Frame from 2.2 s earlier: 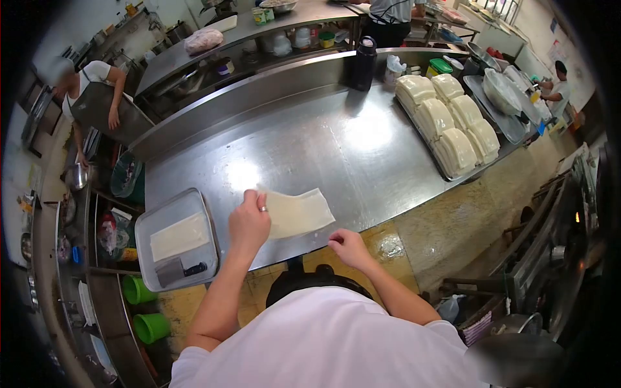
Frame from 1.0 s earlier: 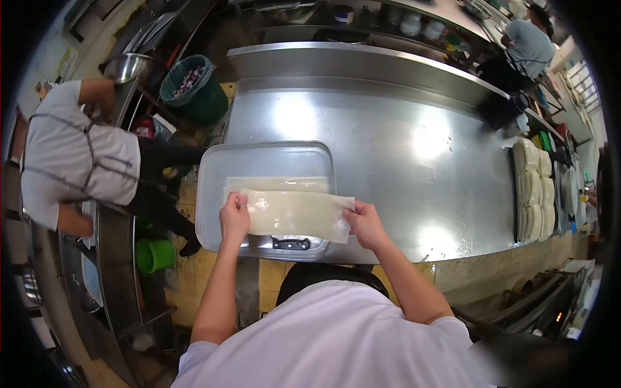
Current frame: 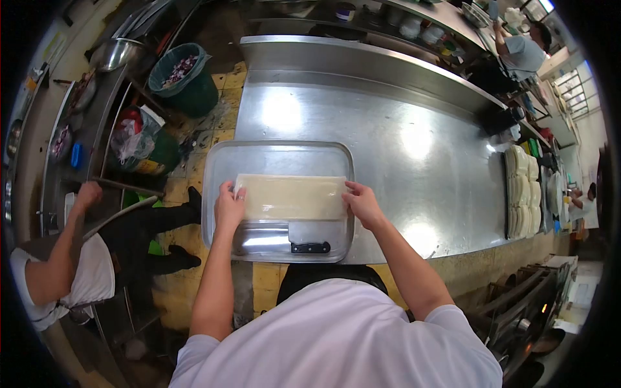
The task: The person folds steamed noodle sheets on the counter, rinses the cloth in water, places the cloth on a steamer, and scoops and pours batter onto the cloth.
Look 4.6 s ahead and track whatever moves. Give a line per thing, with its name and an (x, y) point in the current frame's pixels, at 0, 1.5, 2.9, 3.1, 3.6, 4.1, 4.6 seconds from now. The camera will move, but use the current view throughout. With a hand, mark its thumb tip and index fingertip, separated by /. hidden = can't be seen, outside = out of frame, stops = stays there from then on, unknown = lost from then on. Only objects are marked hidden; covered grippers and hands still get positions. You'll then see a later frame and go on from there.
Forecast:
long metal ladle: hidden outside (488, 378) (489, 383) (505, 387) outside (499, 387)
left hand: (243, 190)/(231, 185) (457, 364)/(464, 356) (492, 371)/(494, 371) stops
right hand: (344, 195)/(344, 185) (457, 366)/(458, 361) outside outside outside outside outside

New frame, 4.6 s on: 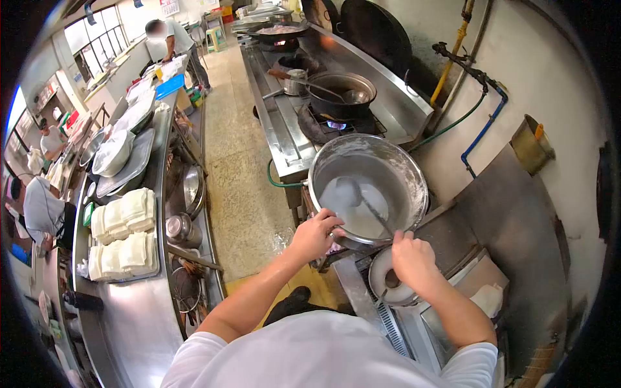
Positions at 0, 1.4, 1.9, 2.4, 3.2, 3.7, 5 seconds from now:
long metal ladle: (370, 208) (378, 209) (374, 210) (373, 209) (364, 200) (368, 208) (379, 243)
left hand: (340, 232)/(340, 224) (340, 233)/(340, 223) (338, 231)/(340, 223) (338, 231)/(340, 222) (336, 231)/(340, 222) (338, 231)/(339, 222) outside
right hand: (401, 253)/(406, 241) (400, 252)/(404, 246) (393, 252)/(397, 246) (392, 246)/(394, 244) (386, 237)/(387, 236) (390, 226)/(391, 222) outside

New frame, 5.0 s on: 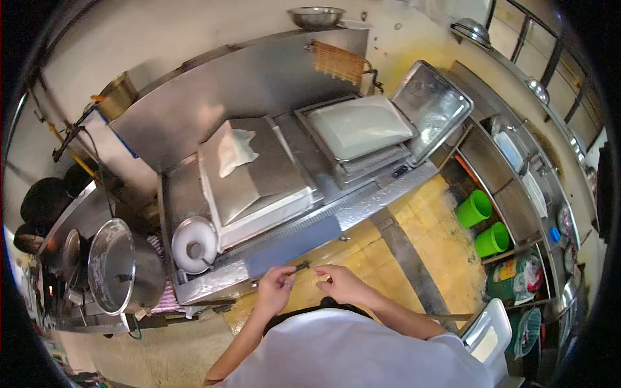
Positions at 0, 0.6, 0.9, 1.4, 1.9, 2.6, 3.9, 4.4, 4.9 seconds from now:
steel steamer lid: (252, 170) (252, 170) (252, 170) (252, 170) (252, 170) (252, 170) (252, 170) (243, 173) (195, 159)
small white towel with blue stain: (236, 149) (236, 149) (236, 149) (236, 149) (236, 149) (236, 149) (233, 152) (232, 153) (193, 142)
left hand: (293, 278)/(293, 271) (383, 222)/(383, 214) (368, 156)/(364, 147) (356, 147)/(346, 135) (372, 171)/(357, 172) (333, 269)/(327, 244) (268, 264)/(266, 263) (246, 267)/(247, 266) (216, 274)/(212, 270)
right hand: (319, 285)/(317, 270) (402, 249)/(402, 242) (402, 203)/(401, 198) (391, 165)/(387, 163) (359, 147)/(363, 150) (372, 252)/(348, 258) (240, 149)/(248, 144) (232, 145)/(238, 141) (196, 149)/(203, 138)

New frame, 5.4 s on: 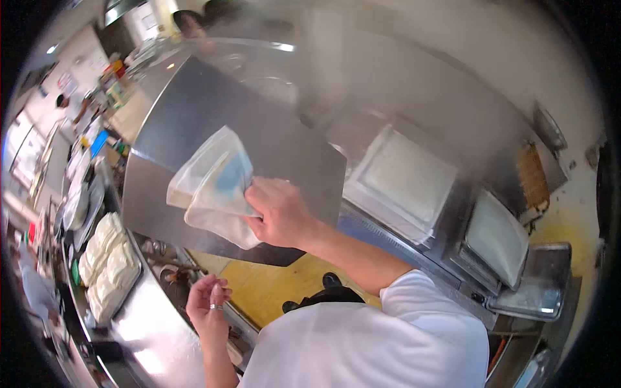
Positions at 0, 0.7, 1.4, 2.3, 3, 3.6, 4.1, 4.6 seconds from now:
steel steamer lid: (233, 165) (156, 314) (152, 324) (151, 329) stops
small white towel with blue stain: (215, 186) (153, 332) (142, 333) (137, 328) stops
left hand: (216, 286)/(214, 278) (188, 372)/(187, 369) (175, 372)/(176, 371) (177, 351)/(177, 343) outside (523, 376)/(516, 360) (468, 266)/(466, 267) (380, 157)/(375, 158)
right hand: (247, 218)/(253, 200) (155, 329)/(147, 324) (134, 327)/(131, 323) (196, 309)/(195, 299) (310, 310)/(314, 298) (426, 283)/(429, 273) (469, 244)/(475, 237) (468, 189)/(469, 192)

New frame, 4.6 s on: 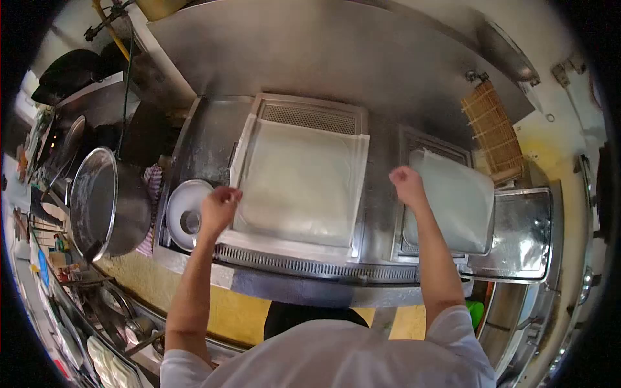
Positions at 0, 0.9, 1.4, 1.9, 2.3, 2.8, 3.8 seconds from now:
large white steaming cloth: (299, 189) (298, 187) (287, 264) outside outside outside outside
flat steamed rice noodle sheet: (299, 186) (293, 185) (301, 285) outside outside outside outside
left hand: (238, 194)/(236, 194) (232, 118)/(231, 116) (144, 297)/(142, 297) outside unknown
right hand: (390, 175)/(394, 176) (381, 139)/(383, 138) (418, 273)/(424, 274) unknown

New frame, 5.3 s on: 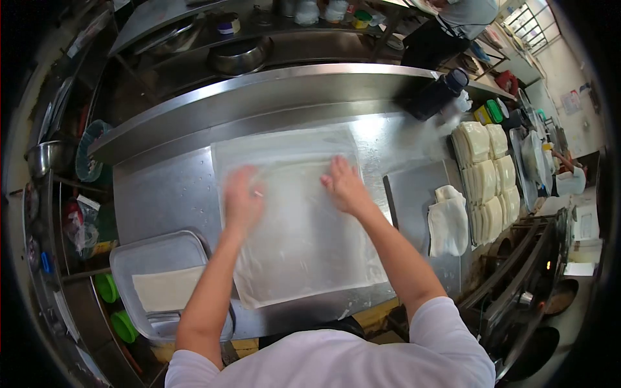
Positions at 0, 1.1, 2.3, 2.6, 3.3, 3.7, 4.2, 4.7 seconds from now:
large white steaming cloth: (299, 218) (295, 217) (301, 241) (305, 240) (299, 255) (316, 280) stops
left hand: (260, 187)/(251, 168) (214, 162)/(212, 156) (220, 174)/(202, 163) (246, 231)/(241, 212) (250, 291)/(248, 287) (305, 352)/(302, 340) (357, 382)/(366, 375) outside
right hand: (325, 174)/(337, 155) (350, 145)/(347, 140) (347, 216)/(347, 198) (349, 179)/(360, 160) (360, 259)/(356, 250) (365, 337)/(366, 323) (365, 379)/(376, 370) outside

